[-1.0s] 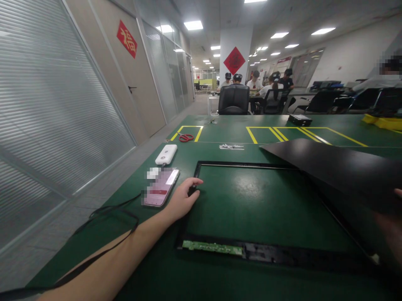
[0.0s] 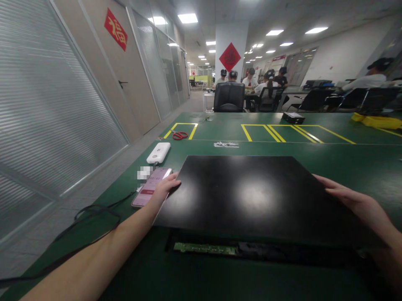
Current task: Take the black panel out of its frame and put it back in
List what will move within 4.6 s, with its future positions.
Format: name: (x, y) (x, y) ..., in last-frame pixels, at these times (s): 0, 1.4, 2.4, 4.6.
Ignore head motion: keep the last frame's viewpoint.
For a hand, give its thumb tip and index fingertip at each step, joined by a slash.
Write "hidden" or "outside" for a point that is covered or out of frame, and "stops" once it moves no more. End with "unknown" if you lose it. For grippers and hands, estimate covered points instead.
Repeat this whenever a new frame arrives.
left hand: (183, 183)/(188, 174) (190, 184)/(185, 176) (192, 192)/(191, 185) (158, 175)/(157, 158)

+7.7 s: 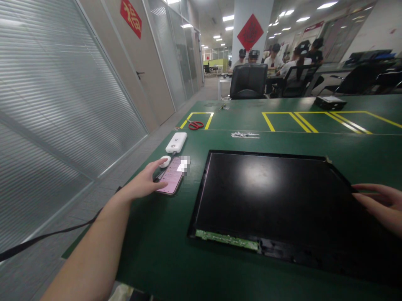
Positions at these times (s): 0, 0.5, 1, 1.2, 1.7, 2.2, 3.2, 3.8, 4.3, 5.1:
left hand: (168, 182)/(166, 160) (168, 182)/(167, 160) (168, 181)/(166, 160) (172, 177)/(168, 159) (205, 195)/(209, 181) (202, 190)/(205, 176) (202, 182)/(207, 172) stops

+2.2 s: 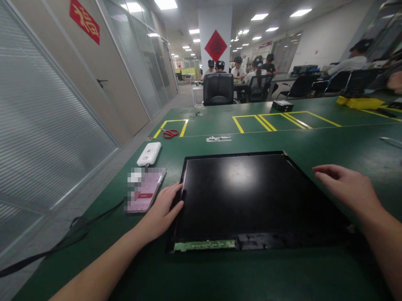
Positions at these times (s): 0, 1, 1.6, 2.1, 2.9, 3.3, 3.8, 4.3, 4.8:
left hand: (180, 201)/(183, 186) (180, 192)/(185, 180) (179, 193)/(184, 182) (180, 193)/(185, 182) (180, 194)/(185, 182) (180, 194)/(187, 183) (184, 189)/(183, 179) (181, 188)/(177, 177) (184, 186)/(180, 176)
right hand: (316, 173)/(312, 173) (303, 180)/(299, 176) stops

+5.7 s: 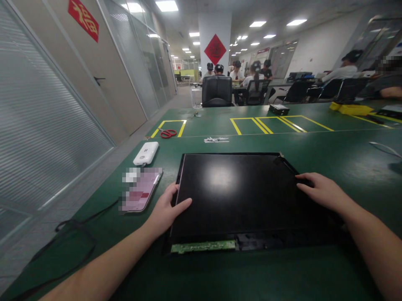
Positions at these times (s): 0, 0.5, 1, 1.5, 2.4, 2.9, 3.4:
black flat panel: (239, 191) (239, 192) (239, 191) (239, 190) (256, 185) (310, 153) (343, 158)
left hand: (193, 198)/(189, 193) (193, 201)/(189, 193) (190, 200)/(189, 192) (191, 201)/(190, 189) (175, 190)/(180, 178) (182, 194)/(185, 179) (187, 202)/(189, 184)
right hand: (298, 183)/(295, 180) (296, 182)/(294, 180) (296, 181)/(294, 175) (297, 177)/(297, 176) (329, 178)/(327, 172) (353, 169)/(360, 163) (374, 173)/(383, 175)

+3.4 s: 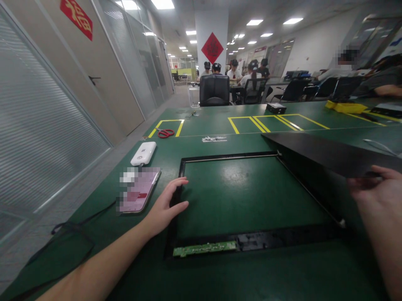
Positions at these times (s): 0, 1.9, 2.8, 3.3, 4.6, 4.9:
black flat panel: (339, 156) hidden (247, 180) (232, 180) (237, 190) (240, 192)
left hand: (186, 202)/(187, 183) (184, 192)/(184, 182) (175, 188)/(184, 176) (169, 189)/(173, 178) (186, 205)/(188, 188) (184, 194)/(182, 203)

